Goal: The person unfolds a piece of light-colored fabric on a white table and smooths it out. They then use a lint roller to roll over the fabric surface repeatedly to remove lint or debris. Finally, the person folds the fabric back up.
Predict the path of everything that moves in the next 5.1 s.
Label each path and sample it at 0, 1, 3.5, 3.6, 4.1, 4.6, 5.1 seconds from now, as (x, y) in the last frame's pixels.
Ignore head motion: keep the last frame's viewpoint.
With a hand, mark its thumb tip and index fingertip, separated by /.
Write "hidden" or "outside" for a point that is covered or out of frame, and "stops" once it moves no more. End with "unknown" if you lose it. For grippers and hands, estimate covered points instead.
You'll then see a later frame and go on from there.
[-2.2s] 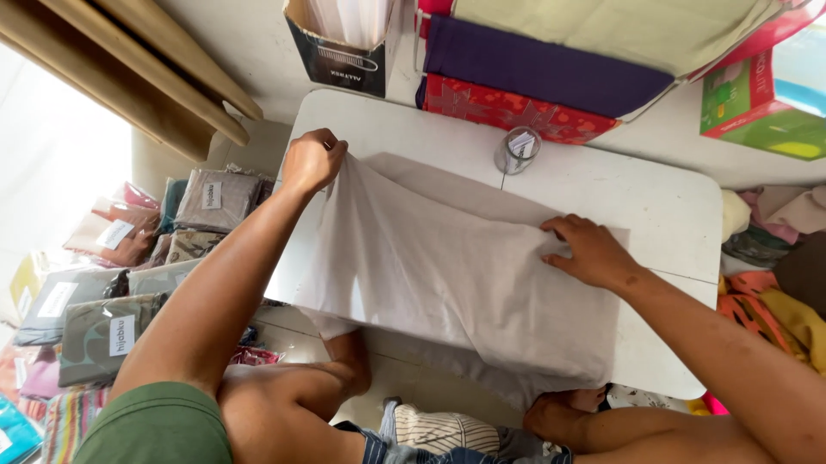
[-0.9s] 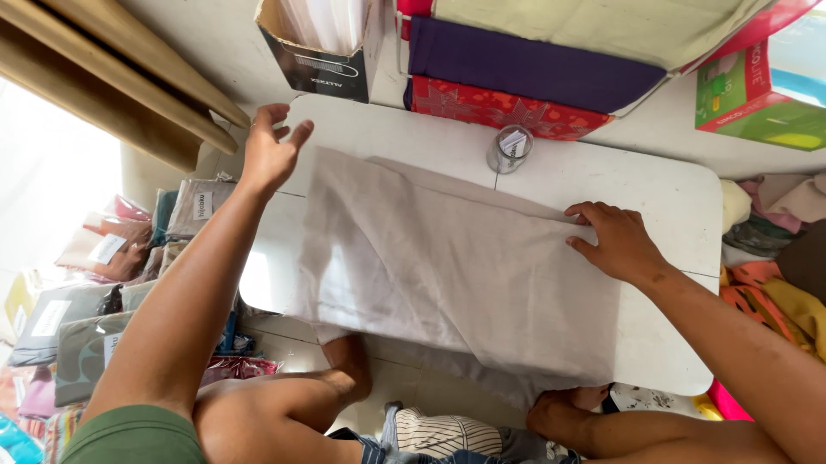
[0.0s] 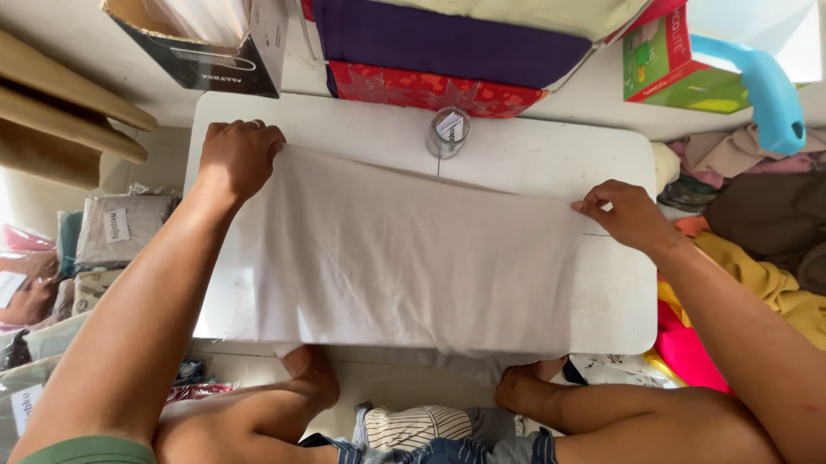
light beige fabric: (413, 260) (422, 263) hidden hidden (423, 312) (428, 260) (435, 258)
left hand: (274, 144)/(277, 147) (277, 175)/(266, 167) unknown
right hand: (579, 204)/(585, 211) (593, 222)/(600, 212) unknown

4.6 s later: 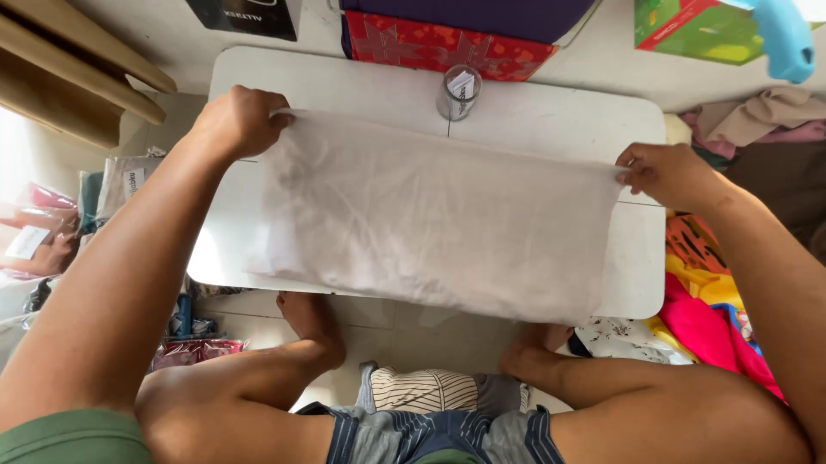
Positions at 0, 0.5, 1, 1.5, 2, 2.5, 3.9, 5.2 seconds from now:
light beige fabric: (436, 217) (442, 217) (446, 192) (436, 203) (436, 211) (436, 211) (436, 211) (419, 203)
blue-handled lint roller: (778, 26) (778, 26) (778, 26) (778, 26) outside (615, 220) (583, 211) (498, 240)
left hand: (280, 119)/(281, 118) (356, 243)/(365, 176) (354, 245)/(372, 168) (337, 208)/(363, 120) (358, 185)/(364, 130) (353, 242)/(355, 195) (359, 212)/(355, 185) (302, 219)/(299, 198)
right hand: (629, 181)/(624, 174) (511, 262)/(524, 194) (537, 262)/(536, 186) (616, 178)/(645, 136) outside (636, 275)/(649, 241) (615, 244)/(616, 217) (539, 254)/(509, 241)

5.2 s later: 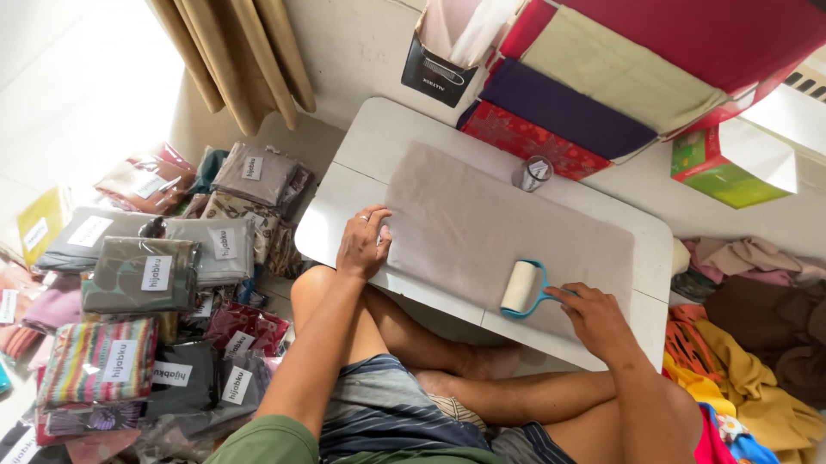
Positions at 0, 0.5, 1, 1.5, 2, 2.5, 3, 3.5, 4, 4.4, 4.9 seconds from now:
light beige fabric: (503, 238) (497, 240) (518, 229) (513, 235) (521, 232) (516, 236) (515, 237) (513, 244) (500, 241) (498, 238) (509, 239)
blue-handled lint roller: (527, 290) (389, 245) (402, 240) (592, 338) (595, 295) (594, 271) (592, 241) (599, 316) (490, 225) (406, 183) (397, 180)
left hand: (388, 231)/(390, 215) (361, 211)/(370, 195) (385, 223)/(402, 207) (385, 218)/(401, 199) (427, 252)/(424, 223) (408, 240)/(404, 220) (406, 237)/(399, 218) (394, 240)/(386, 214) (395, 250)/(388, 228) (393, 249)/(385, 238) (383, 250)/(392, 226)
right hand: (565, 305)/(543, 289) (428, 255)/(406, 246) (441, 257)/(419, 247) (626, 371)/(612, 348) (596, 324)/(602, 306) (597, 292)/(604, 276) (600, 257)/(601, 246) (616, 345)/(613, 322) (524, 236)/(508, 222) (434, 187)/(419, 177) (437, 185)/(416, 175)

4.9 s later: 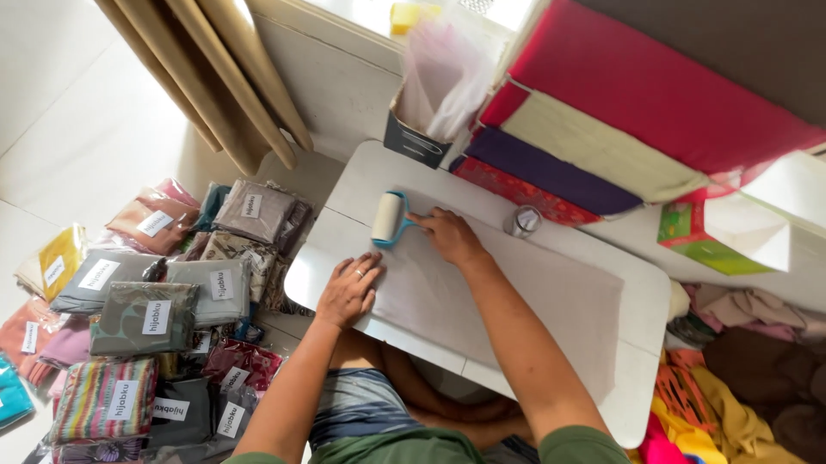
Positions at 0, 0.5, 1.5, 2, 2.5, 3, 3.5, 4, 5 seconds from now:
light beige fabric: (497, 294) (489, 291) (484, 281) (486, 286) stops
blue-handled lint roller: (391, 219) (566, 308) (601, 288) (594, 404) (507, 339) (378, 294) (379, 292) (593, 387) (515, 311)
left hand: (374, 290)/(383, 267) (370, 284)/(381, 263) (386, 286)/(381, 251) (382, 285)/(376, 251) (361, 271)/(362, 250) (348, 263)/(361, 249) (366, 271)/(370, 250) (370, 284)/(372, 253) (381, 285)/(370, 254)
right hand: (430, 227)/(409, 215) (595, 335)/(583, 311) (594, 311)/(605, 298) (599, 435)/(601, 409) (534, 359)/(521, 337) (395, 305)/(390, 286) (398, 306)/(394, 286) (618, 412)/(613, 388) (538, 323)/(526, 304)

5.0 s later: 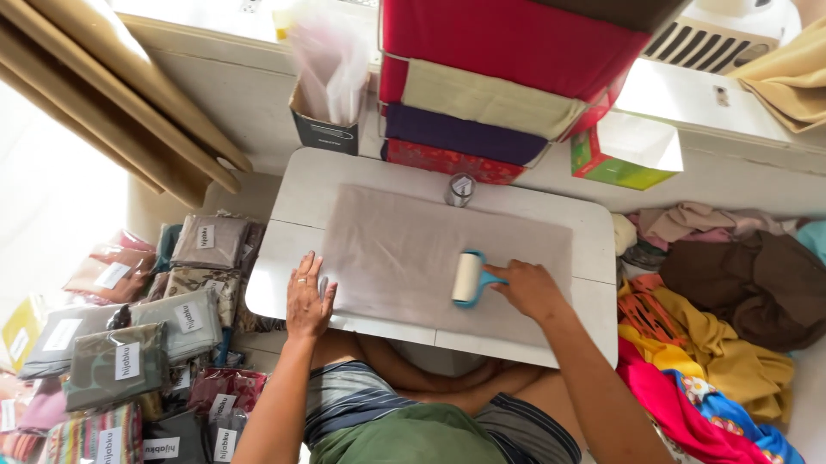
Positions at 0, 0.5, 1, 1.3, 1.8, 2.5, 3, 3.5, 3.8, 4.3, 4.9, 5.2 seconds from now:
blue-handled lint roller: (471, 278) (337, 253) (535, 280) (543, 259) (369, 220) (444, 216) (362, 225) (384, 221) (503, 238) (558, 273) (548, 240) (542, 340)
left hand: (338, 284)/(321, 258) (324, 284)/(316, 254) (330, 282)/(324, 257) (340, 283)/(330, 259) (335, 285)/(337, 267) (335, 284)/(337, 267) (337, 288)/(336, 269) (337, 285)/(337, 269) (333, 284)/(333, 269) stops
right hand: (494, 284)/(480, 269) (359, 258)/(348, 242) (564, 292)/(551, 272) (569, 272)/(558, 254) (390, 223)/(379, 208) (461, 229)/(464, 217) (386, 228)/(373, 212) (414, 225)/(400, 209) (530, 241)/(518, 227) (569, 296)/(578, 275) (553, 261)/(561, 249) (552, 360)/(557, 345)

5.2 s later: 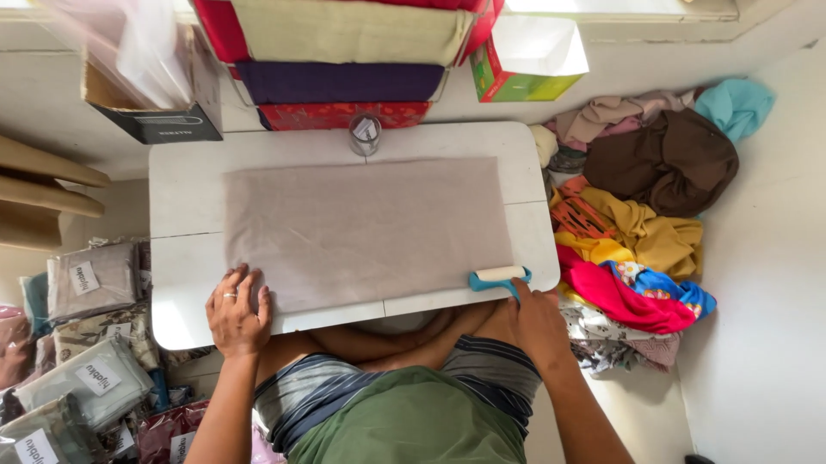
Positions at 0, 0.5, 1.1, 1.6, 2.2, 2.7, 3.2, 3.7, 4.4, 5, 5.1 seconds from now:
blue-handled lint roller: (499, 278) (487, 212) (491, 262) (319, 301) (331, 297) (491, 239) (322, 247) (286, 244) (255, 205) (409, 223) (427, 225)
left hand: (267, 288)/(257, 273) (266, 287)/(258, 273) (260, 293)/(241, 271) (225, 282)/(222, 275) (234, 277)/(225, 275) (291, 307)/(257, 276) (292, 311)/(271, 302) (283, 312)/(271, 305) (278, 308)/(268, 301) (291, 247)/(280, 223) (292, 239)/(273, 210)
right hand: (513, 295)/(514, 279) (501, 235)/(504, 218) (530, 277)/(507, 260) (356, 305)/(334, 294) (369, 304)/(348, 294) (531, 252)/(513, 236) (355, 247)/(338, 238) (320, 244)/(301, 234) (288, 209)/(267, 196) (439, 242)/(427, 226) (454, 244)/(445, 227)

